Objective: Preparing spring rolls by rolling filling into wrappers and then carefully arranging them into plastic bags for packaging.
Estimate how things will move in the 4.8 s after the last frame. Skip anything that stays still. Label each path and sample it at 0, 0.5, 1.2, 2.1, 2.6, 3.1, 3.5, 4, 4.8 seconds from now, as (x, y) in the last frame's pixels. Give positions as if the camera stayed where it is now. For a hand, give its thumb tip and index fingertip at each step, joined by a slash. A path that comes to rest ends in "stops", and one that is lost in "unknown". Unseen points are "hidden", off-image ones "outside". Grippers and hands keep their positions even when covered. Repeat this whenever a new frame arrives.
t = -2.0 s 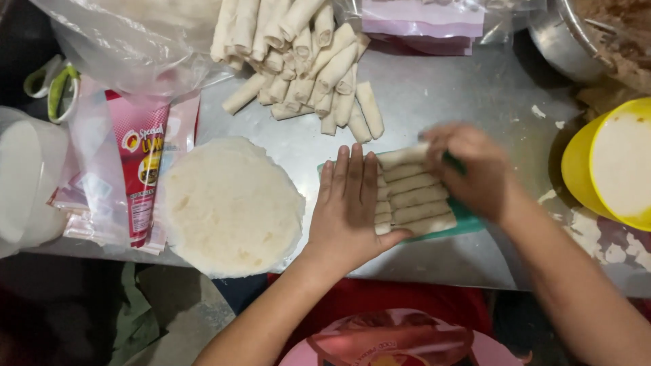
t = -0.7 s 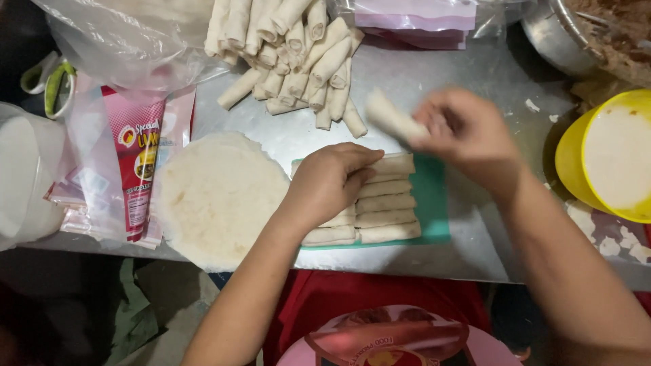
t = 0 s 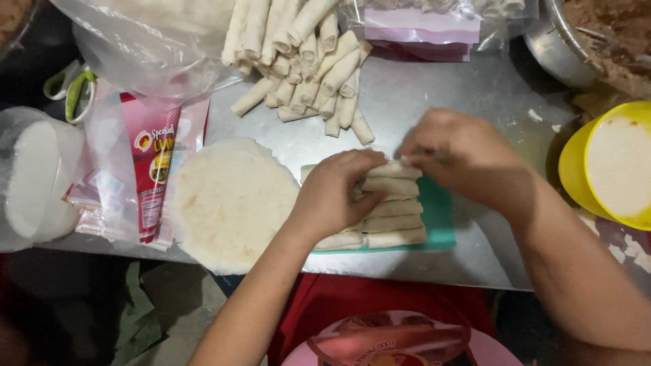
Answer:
spring roll: hidden hidden (445, 128) (395, 199) stops
spring roll: hidden hidden (475, 148) (430, 210) (407, 214) (398, 209) stops
spring roll: hidden hidden (445, 108) (445, 108) (445, 108) (437, 112) (409, 237) (395, 222) (400, 223)
spring roll: hidden hidden (412, 114) (412, 114) (412, 114) (412, 114) (412, 114) (412, 114) (417, 256)
left hand: (382, 198)/(387, 170) (389, 201)/(380, 155) (380, 200)/(382, 186) (390, 210)/(391, 160) (377, 188)/(385, 153) (392, 225)/(393, 165) (393, 215)/(393, 163) (395, 234)/(399, 163) (399, 227)/(397, 164)
right hand: (405, 154)/(408, 157) (345, 41)/(287, 13) (465, 147)/(454, 125) (440, 206)/(424, 191) (422, 224)/(427, 215) (450, 127)/(441, 113) (428, 241)/(436, 224) (412, 233)/(414, 221) (447, 245)/(437, 228)

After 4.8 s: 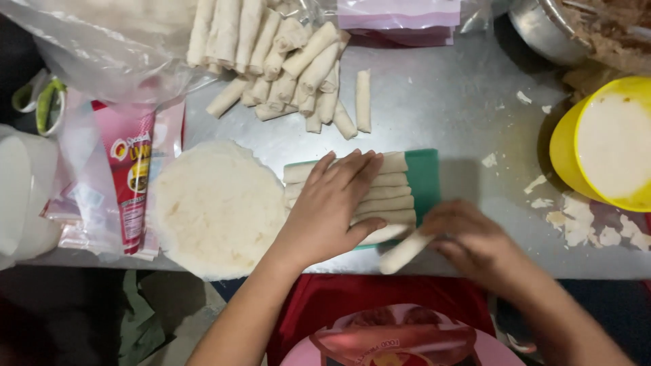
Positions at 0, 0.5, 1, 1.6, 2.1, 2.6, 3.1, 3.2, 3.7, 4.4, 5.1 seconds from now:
clear bag with pink printed label: hidden hidden hidden hidden (130, 153) (49, 156) (76, 177) (204, 225) (297, 239) (292, 175) (290, 179)
spring roll: (406, 251) (383, 234) hidden hidden hidden hidden hidden hidden hidden hidden hidden
left hand: (386, 223)/(380, 158) (385, 250)/(368, 158) (362, 251)/(321, 161) (379, 247)/(332, 155) (139, 167)/(103, 150) (7, 150)/(8, 143) (134, 242)/(115, 233) (124, 220)/(117, 201) (250, 168)/(284, 155) (325, 188)/(278, 130) (239, 158)/(234, 165)
right hand: (437, 238)/(427, 220) (408, 240)/(411, 229) (355, 247)/(351, 168) (338, 244)/(340, 172) (335, 255)/(328, 176) (336, 257)/(329, 180) (341, 220)/(343, 154) (338, 207)/(360, 116) (342, 232)/(318, 166) (354, 220)/(358, 189) (371, 224)/(382, 162)

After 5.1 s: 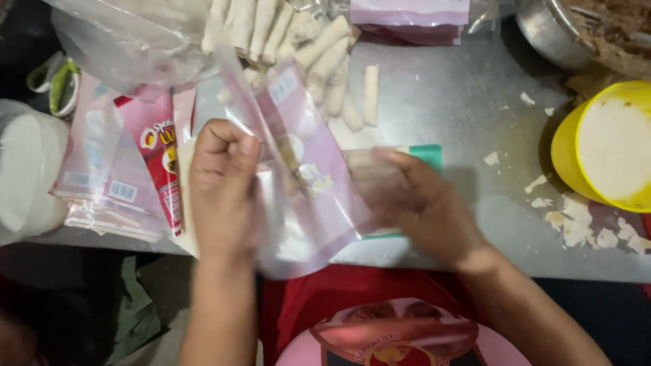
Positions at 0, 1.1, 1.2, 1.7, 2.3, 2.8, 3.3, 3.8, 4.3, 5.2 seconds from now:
green plastic sheet: (392, 188) (392, 188) (392, 188) (411, 198) (409, 198) (409, 198) (409, 198) (408, 196) (410, 198) (414, 177)
clear bag with pink printed label: (295, 168) (172, 229) (138, 231) (313, 230) (236, 167) (237, 188) (237, 188) (237, 188) (237, 188) (269, 192)
arranged stack of spring rolls: (361, 191) (361, 191) (361, 191) (394, 196) (392, 194) (392, 196) (388, 197) (385, 196) (386, 196) (404, 173)
left hand: (248, 143)/(242, 150) (97, 234)/(115, 210) (194, 243)/(206, 219) (229, 182)/(256, 175) (283, 217)/(300, 190) (390, 256)/(380, 155) (372, 257)/(374, 156) (366, 239)/(375, 155) (378, 248)/(373, 150) (314, 177)/(313, 165)
right hand: (371, 218)/(386, 156) (352, 193)/(348, 151) (349, 215)/(330, 145) (386, 268)/(365, 162) (395, 246)/(375, 151) (387, 264)/(400, 153) (389, 260)/(390, 158) (397, 239)/(379, 147) (397, 245)/(382, 155) (414, 225)/(413, 132)

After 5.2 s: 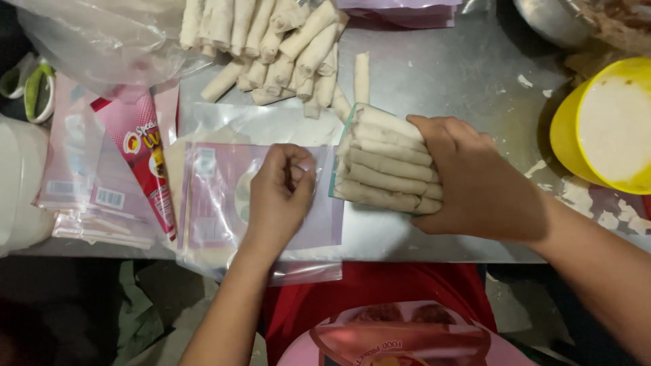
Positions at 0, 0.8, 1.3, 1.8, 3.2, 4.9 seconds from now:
green plastic sheet: (412, 170) (420, 185) (428, 195) (430, 192) (416, 201) (387, 168)
clear bag with pink printed label: (262, 193) (295, 208) (336, 205) (405, 176) (392, 207) (371, 210)
arranged stack of spring rolls: (402, 165) (400, 180) (395, 203) (402, 187) (395, 198) (369, 161)
left hand: (309, 175)/(307, 162) (314, 176)/(339, 127) (396, 172)/(424, 155) (477, 281)/(477, 276) (417, 277)/(415, 280) (401, 313)/(386, 321)
right hand: (414, 219)/(409, 123) (407, 227)/(402, 141) (401, 225)/(385, 180) (393, 201)/(408, 149) (419, 265)/(419, 191) (365, 206)/(334, 187)

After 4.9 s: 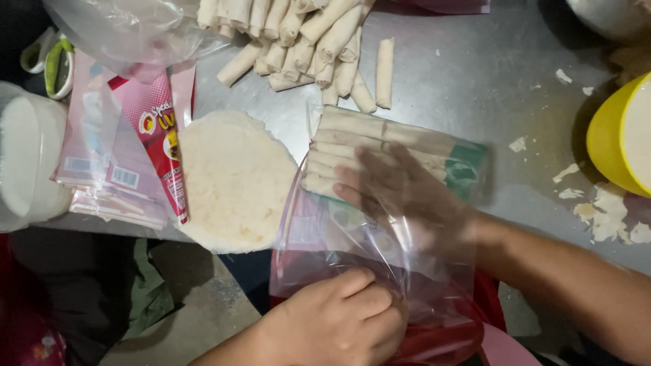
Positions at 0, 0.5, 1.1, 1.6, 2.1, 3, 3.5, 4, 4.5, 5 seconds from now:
green plastic sheet: (397, 166) (397, 166) (397, 166) (397, 166) (397, 166) (417, 178) (424, 178) (420, 180) (424, 180) (427, 181)
clear bag with pink printed label: (376, 213) (382, 212) (378, 216) (372, 214) (373, 215) (368, 201) (369, 191) stops
left hand: (401, 322)/(385, 328) (407, 309)/(409, 302) (404, 314)/(397, 314) (399, 321)/(380, 331) (397, 307)/(387, 315) (434, 241)/(448, 156) (443, 218)/(458, 158) (445, 212)/(456, 203) (433, 206)/(444, 156) (422, 205)/(436, 167)
right hand: (372, 205)/(340, 186) (360, 228)/(338, 198) (380, 167)/(343, 178) (358, 182)/(328, 191) (425, 257)/(422, 258) (471, 174)/(479, 138) (460, 179)/(460, 148) (459, 169)/(471, 145) (458, 170)/(461, 144) (459, 171)/(463, 144)

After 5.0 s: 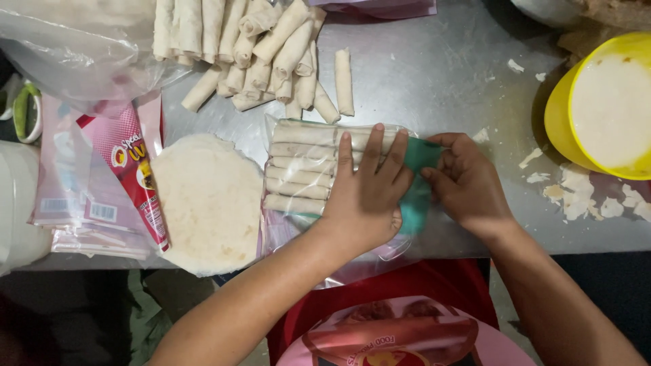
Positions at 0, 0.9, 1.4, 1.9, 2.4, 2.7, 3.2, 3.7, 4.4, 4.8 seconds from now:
green plastic sheet: (399, 183) (425, 189) (514, 221) (465, 91) (454, 79) stops
clear bag with pink printed label: (339, 201) (341, 201) (340, 200) (326, 203) (340, 196) (338, 194) (333, 189) (335, 191) (324, 208) (342, 222)
arranged stack of spring rolls: (335, 171) (335, 171) (335, 171) (335, 171) (335, 171) (335, 171) (335, 171) (335, 171) (321, 164) (331, 176)
left hand: (395, 208)/(403, 170) (393, 211)/(404, 174) (396, 209)/(402, 173) (399, 236)/(428, 204) (410, 139)/(401, 132) (412, 124)/(405, 137) (410, 122)/(409, 130) (390, 180)/(383, 117) (250, 274)/(263, 254) (303, 244)/(307, 243)
right hand: (426, 171)/(427, 144) (455, 184)/(463, 155) (570, 219)/(590, 189) (531, 180)/(557, 141) (452, 181)/(442, 137) (448, 177)/(430, 125) (428, 170)/(423, 114) (401, 206)/(414, 147) (390, 254)/(364, 251) (404, 282)/(396, 245)

